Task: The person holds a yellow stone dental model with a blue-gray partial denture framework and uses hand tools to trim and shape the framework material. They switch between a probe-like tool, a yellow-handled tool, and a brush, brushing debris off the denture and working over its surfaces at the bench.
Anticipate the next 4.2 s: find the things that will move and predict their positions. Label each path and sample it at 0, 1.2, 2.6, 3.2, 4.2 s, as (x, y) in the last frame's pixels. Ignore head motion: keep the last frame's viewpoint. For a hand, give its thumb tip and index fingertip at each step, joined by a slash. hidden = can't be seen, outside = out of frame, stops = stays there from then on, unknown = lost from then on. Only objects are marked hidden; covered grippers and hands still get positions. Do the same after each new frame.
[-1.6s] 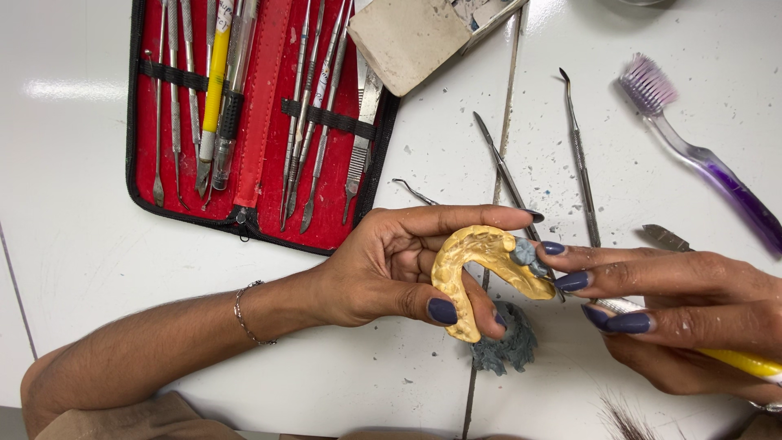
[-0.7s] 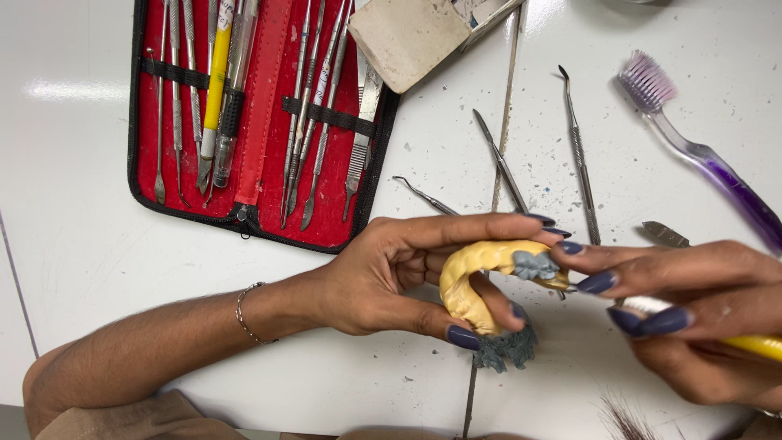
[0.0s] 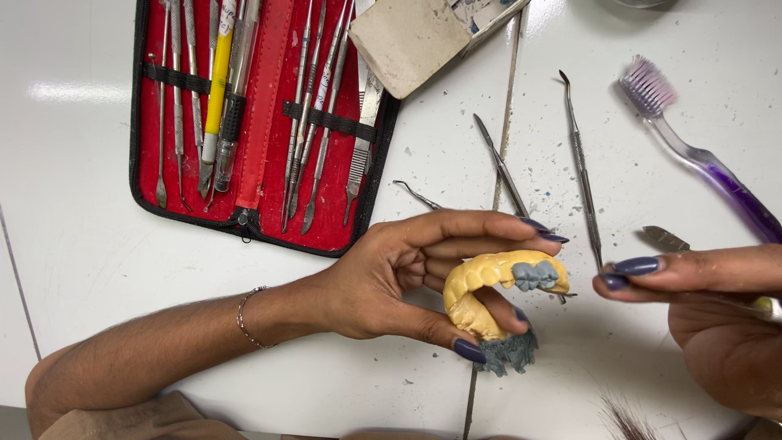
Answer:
yellow dental model with blue-gray teeth: (492, 271) (494, 251) (481, 270) (473, 262) (471, 260)
yellow-handled carving knife: (760, 307) (677, 271) (597, 354) (578, 351) (573, 357)
left hand: (461, 348)/(510, 239) (458, 258)/(515, 204) (473, 319)/(485, 187) (472, 308)/(477, 205) (466, 299)/(477, 208)
right hand: (678, 313)/(653, 279) (608, 256)/(649, 229) (542, 340)/(558, 320) (533, 347)/(550, 323) (519, 348)/(542, 324)

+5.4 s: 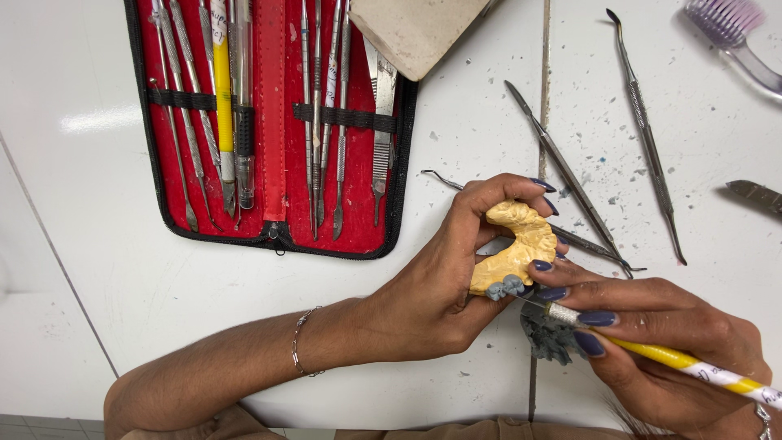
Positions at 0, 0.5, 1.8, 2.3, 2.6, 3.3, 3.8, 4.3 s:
yellow dental model with blue-gray teeth: (522, 254) (523, 255) (523, 252) (522, 252) (522, 252) (529, 258) (536, 266) (528, 256)
yellow-handled carving knife: (654, 352) (653, 353) (653, 350) (652, 351) (650, 351) (679, 344) (741, 370) (659, 378)
left hand: (519, 292)/(523, 198) (518, 293)/(524, 199) (519, 290)/(524, 195) (522, 290)/(524, 194) (521, 289)/(523, 196) (530, 306)/(526, 195) (532, 319)/(543, 192) (529, 305)/(535, 198)
right hand: (583, 333)/(605, 314) (585, 336)/(609, 310) (582, 336)/(611, 307) (582, 339)/(609, 308) (582, 339)/(610, 310) (658, 350)/(667, 322) (689, 347)/(622, 352) (589, 368)/(597, 340)

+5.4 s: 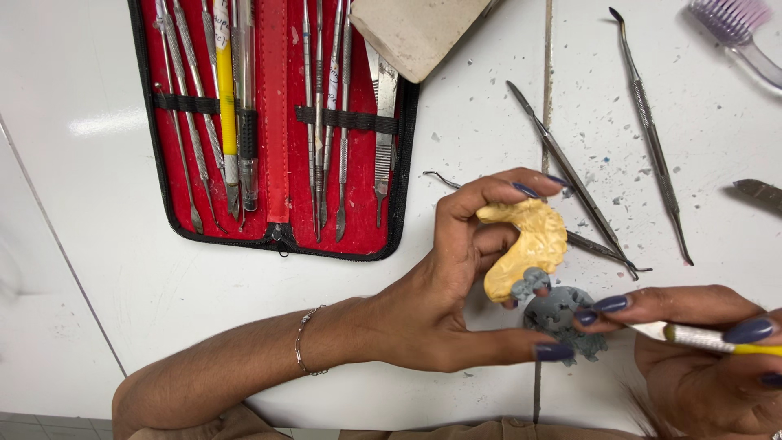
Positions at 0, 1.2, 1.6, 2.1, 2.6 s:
yellow dental model with blue-gray teeth: (532, 247) (514, 221) (520, 238) (521, 245) (522, 248)
yellow-handled carving knife: (738, 346) (717, 316) (704, 353) (681, 386) (678, 388)
left hand: (531, 329)/(513, 204) (534, 297)/(522, 205) (535, 298)/(523, 223) (537, 296)/(525, 230) (535, 299)/(526, 231)
right hand: (749, 355)/(650, 325) (646, 294)/(685, 276) (611, 338)/(653, 312) (594, 379)/(625, 339) (595, 378)/(626, 342)

